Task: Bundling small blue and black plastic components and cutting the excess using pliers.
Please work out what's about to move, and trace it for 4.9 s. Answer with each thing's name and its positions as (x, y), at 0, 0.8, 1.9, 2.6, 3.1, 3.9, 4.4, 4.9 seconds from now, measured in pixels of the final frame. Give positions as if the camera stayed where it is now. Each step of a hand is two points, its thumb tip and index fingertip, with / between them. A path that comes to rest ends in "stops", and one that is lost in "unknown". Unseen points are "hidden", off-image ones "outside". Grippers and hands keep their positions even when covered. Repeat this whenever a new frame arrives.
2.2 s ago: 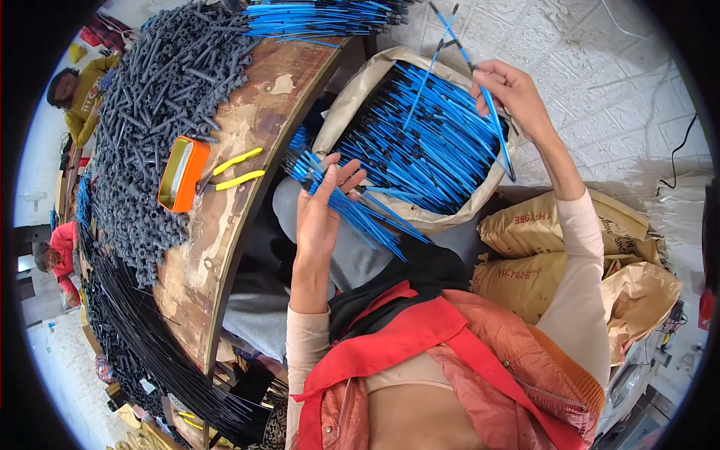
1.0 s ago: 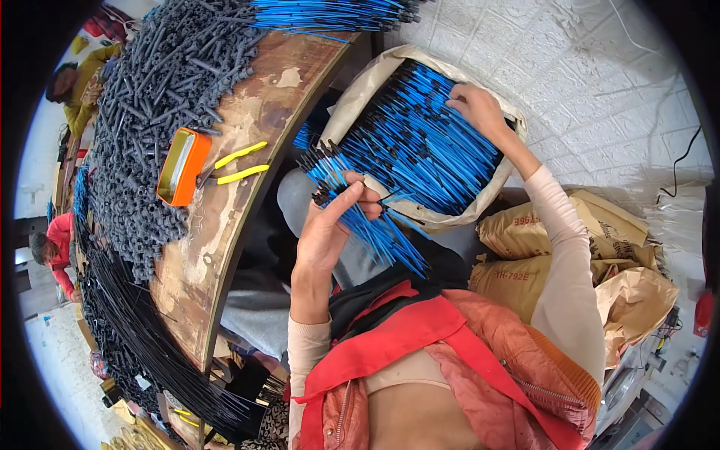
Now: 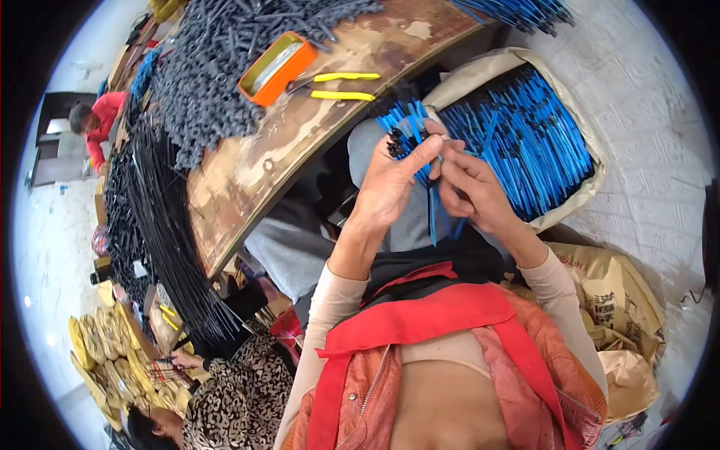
bundle of blue and black plastic ribs: (419, 152) (318, 238) (278, 265) (259, 217) (276, 230) (304, 258) (312, 259) (314, 262)
left hand: (436, 141)/(441, 127) (287, 213)/(289, 198) (259, 247)/(258, 236) (235, 213)/(263, 184) (269, 209)/(270, 190) (296, 236)/(303, 221) (307, 237)/(314, 223) (308, 240)/(315, 224)
right hand: (448, 164)/(436, 175) (494, 152)/(479, 140) (310, 235)/(299, 250) (292, 53)/(285, 50) (294, 46)/(295, 42) (298, 220)/(272, 219) (303, 223)/(276, 220) (306, 221)/(279, 220)

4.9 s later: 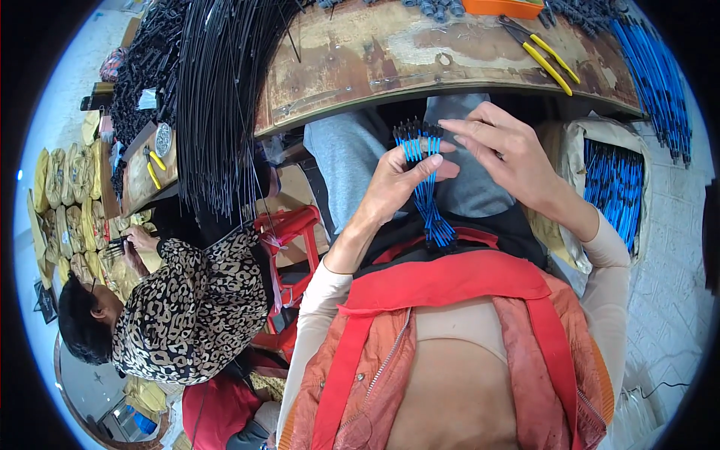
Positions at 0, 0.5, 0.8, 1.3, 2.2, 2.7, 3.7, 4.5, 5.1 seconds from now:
bundle of blue and black plastic ribs: (424, 186) (426, 186) (426, 186) (428, 189) (427, 191) (427, 190) (426, 144) (415, 136) (420, 136)
thin metal wire: hidden (438, 130) (435, 129) (432, 132) (422, 133) (421, 133) hidden hidden hidden
left hand: (439, 160)/(447, 149) (443, 163)/(451, 153) (442, 162)/(450, 153) (445, 165)/(456, 155) (448, 168)/(459, 158) (449, 169)/(460, 158) (435, 119)/(443, 109) (433, 119)/(446, 112) (435, 106)/(437, 91)
right hand: (470, 143)/(447, 121) (472, 141)/(454, 125) (463, 138)/(452, 126) (465, 142)/(449, 127) (468, 148)/(437, 129) (469, 144)/(435, 130) outside outside outside

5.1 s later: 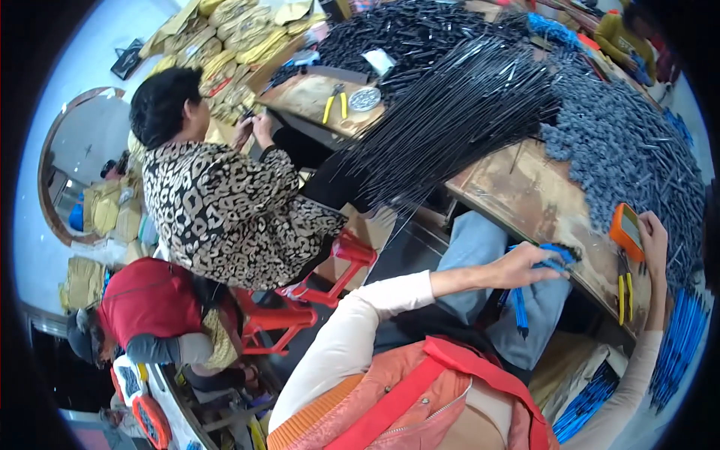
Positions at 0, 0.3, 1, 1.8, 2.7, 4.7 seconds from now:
bundle of blue and black plastic ribs: (533, 281) (525, 274) (525, 266) (529, 263) (535, 257) (539, 255)
thin metal wire: hidden hidden (545, 244) (545, 239) (541, 226) (543, 212)
left hand: (557, 271)/(563, 263) (547, 265)/(554, 259) (545, 258)/(552, 256) (548, 254)/(556, 253) (548, 250)/(557, 249) (557, 247)/(565, 249)
right hand: (640, 223)/(641, 223) (614, 238)/(614, 230) (580, 267)/(580, 240) (575, 277)/(581, 233) (586, 251)/(589, 231) (593, 247)/(593, 225)

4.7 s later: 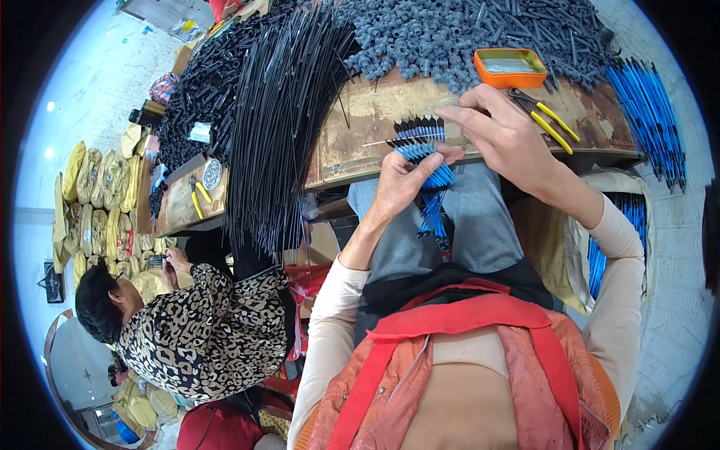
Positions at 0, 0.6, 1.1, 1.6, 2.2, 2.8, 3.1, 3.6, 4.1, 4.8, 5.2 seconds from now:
bundle of blue and black plastic ribs: (430, 178) (430, 177) (432, 178) (436, 184) (436, 185) (442, 192) (448, 223) (414, 138) (434, 210) (422, 181) (405, 170)
thin metal wire: (399, 139) (402, 143) (403, 143) (414, 148) (419, 146) (433, 153) (438, 150) (434, 170) (431, 183) (409, 137) (380, 114)
thin metal wire: hidden hidden hidden hidden (455, 117) (435, 133) (432, 143) (427, 156) (423, 167) (394, 124) (380, 117)
left hand: (439, 157)/(451, 150) (439, 159)/(451, 152) (441, 159)/(453, 151) (448, 165)/(459, 158) (450, 165)/(463, 158) (461, 173)/(472, 164) (474, 188)/(486, 174) (406, 80)/(416, 69) (448, 197)/(452, 186) (433, 166)/(429, 148) (399, 185)/(366, 161)
right hand: (470, 128)/(446, 111) (469, 129)/(443, 112) (470, 127)/(440, 109) (469, 130)/(439, 116) (502, 118)/(488, 105) (497, 129)/(479, 118) (515, 52)/(476, 50) (460, 154)/(405, 190) (462, 178)/(434, 174) (415, 159)/(401, 148) (386, 134)/(376, 126)

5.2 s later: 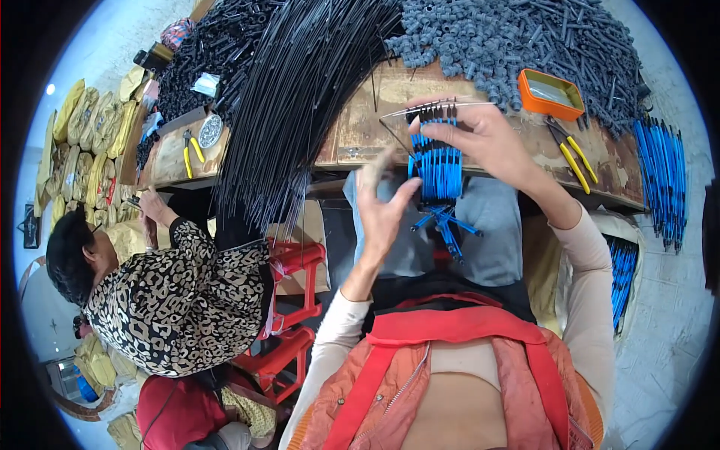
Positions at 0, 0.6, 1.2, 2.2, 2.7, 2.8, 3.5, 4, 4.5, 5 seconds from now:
bundle of blue and black plastic ribs: (439, 174) (445, 203) (445, 201) (438, 200) (440, 196) (440, 196) (441, 196) (441, 197) (442, 196) (445, 201)
thin metal wire: (425, 108) (455, 197) (451, 185) (442, 191) (458, 191) (458, 191) (455, 189) (467, 188) (467, 181) (471, 189)
thin metal wire: (425, 111) (444, 178) (436, 167) (427, 178) (448, 176) (446, 177) (445, 175) (451, 172) (450, 167) (454, 173)
thin metal wire: hidden hidden hidden (541, 82) (510, 92) (505, 94) (451, 116) (460, 117) hidden hidden
left hand: (418, 183)/(387, 151) (452, 194)/(461, 150) (448, 190)/(458, 149) (444, 187)/(457, 156) (445, 189)/(460, 155) (444, 190)/(461, 156) (445, 188)/(465, 153) (451, 187)/(472, 154) (455, 188)/(466, 152) (458, 189)/(475, 156)
right hand: (429, 132)/(416, 120) (446, 198)/(433, 190) (445, 195)/(433, 181) (554, 91)/(552, 85) (474, 130)/(461, 117) (474, 131)/(460, 117) (467, 125)/(457, 114) (482, 125)/(477, 116) (477, 172)/(444, 142) (483, 129)/(475, 119)

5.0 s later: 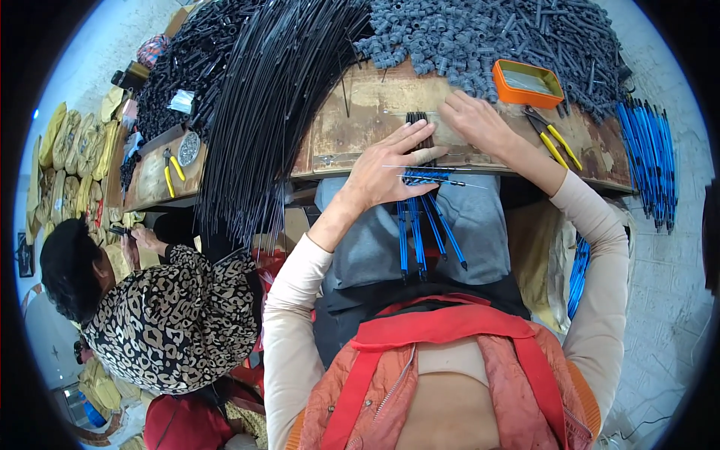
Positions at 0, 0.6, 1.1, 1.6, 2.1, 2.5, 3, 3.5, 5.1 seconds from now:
bundle of blue and black plastic ribs: (421, 196) (424, 202) (432, 211) (448, 217) (440, 211) (435, 209) (437, 203) (438, 199) (433, 198)
thin metal wire: hidden hidden (434, 143) (435, 153) (435, 163) (435, 162) (437, 152) (429, 143) (432, 145)
small grey plastic connector: hidden hidden hidden hidden hidden hidden (374, 89) (387, 113) (405, 125)
left hand: (433, 184)/(447, 150) (435, 181)/(441, 143) (442, 234)/(443, 218) (419, 236)/(428, 216) (392, 68)/(379, 55) (385, 61)/(377, 51) (381, 100)/(380, 83) (384, 122)/(385, 97) (392, 130)/(399, 111)
right hand: (456, 121)/(448, 113) (410, 174)/(404, 144) (418, 205)/(409, 183) (430, 200)/(424, 189) (424, 197)/(419, 183) (421, 197)/(418, 184) (422, 189)/(419, 176) (423, 187)/(420, 169) (424, 178)/(416, 166)

